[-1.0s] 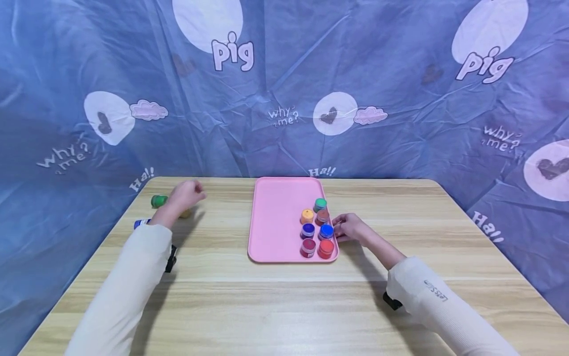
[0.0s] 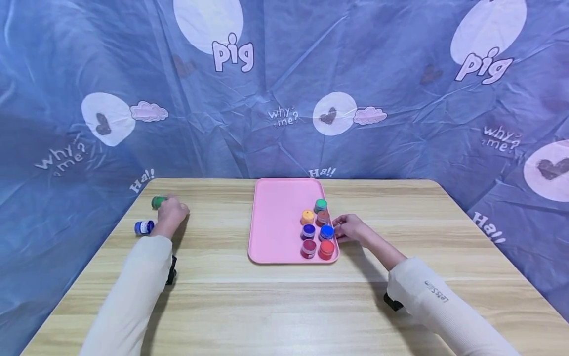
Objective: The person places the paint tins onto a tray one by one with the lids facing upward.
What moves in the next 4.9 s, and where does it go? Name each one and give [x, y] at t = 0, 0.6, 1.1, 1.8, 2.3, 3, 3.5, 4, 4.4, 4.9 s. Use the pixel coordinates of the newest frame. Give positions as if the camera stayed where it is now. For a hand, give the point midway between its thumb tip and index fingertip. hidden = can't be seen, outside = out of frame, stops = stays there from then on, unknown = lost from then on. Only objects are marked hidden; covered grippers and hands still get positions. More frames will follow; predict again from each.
yellow paint tin: hidden hidden [204, 203] [224, 200] [243, 194] [270, 194] [282, 194] [290, 196] [296, 200] [303, 203]
left hand: [180, 206] [194, 209] [205, 208] [228, 203] [248, 195] [273, 196] [288, 194] [297, 196] [303, 200] [309, 203]

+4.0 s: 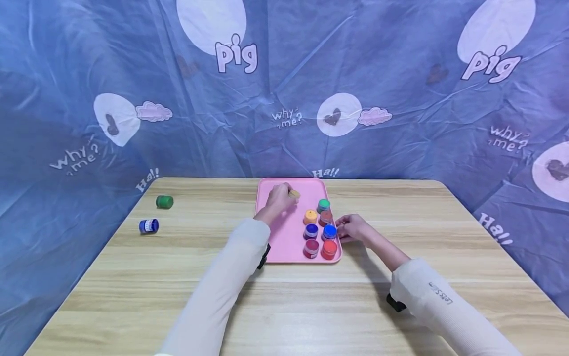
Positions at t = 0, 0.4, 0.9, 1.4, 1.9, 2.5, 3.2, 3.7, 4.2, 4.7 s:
yellow paint tin: [293, 196] [299, 199] [306, 203] stops
left hand: [300, 196] [306, 200] [312, 203] [313, 203] [312, 200] [294, 191] [234, 200] [184, 205] [156, 220] [148, 219]

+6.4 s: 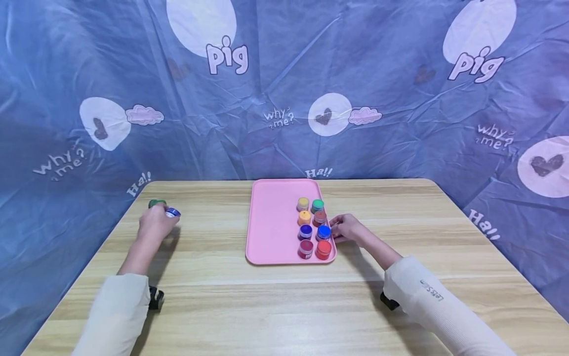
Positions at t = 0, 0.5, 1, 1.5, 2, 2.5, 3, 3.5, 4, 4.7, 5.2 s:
dark blue paint tin: [172, 214] [192, 209] [210, 209] [229, 208] [251, 209] [269, 218] [281, 224] [284, 230] stops
left hand: [173, 214] [195, 209] [214, 208] [235, 208] [257, 210] [276, 218] [288, 225] [290, 231] [290, 233] [246, 191] [188, 183]

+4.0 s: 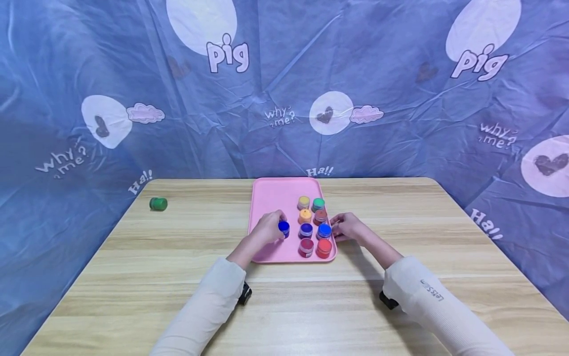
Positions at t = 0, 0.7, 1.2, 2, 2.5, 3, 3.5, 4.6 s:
dark green paint tin: [158, 204] [158, 204] [158, 204] [161, 204] [163, 204] [165, 201] [165, 201] [189, 196]
left hand: [290, 231] [247, 189] [189, 182] [164, 201] [156, 203] [160, 200] [161, 203] [191, 197]

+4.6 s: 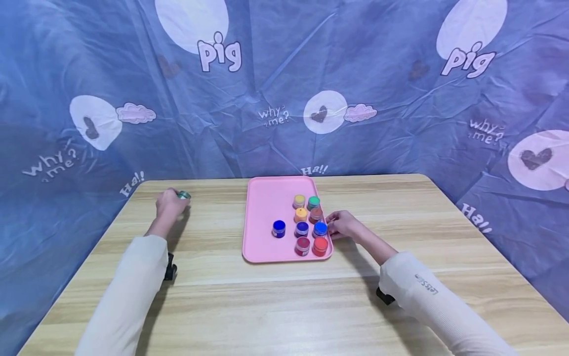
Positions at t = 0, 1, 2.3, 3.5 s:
dark green paint tin: [182, 196] [216, 200] [245, 208] [256, 230]
left hand: [184, 197] [221, 199] [251, 208] [264, 232]

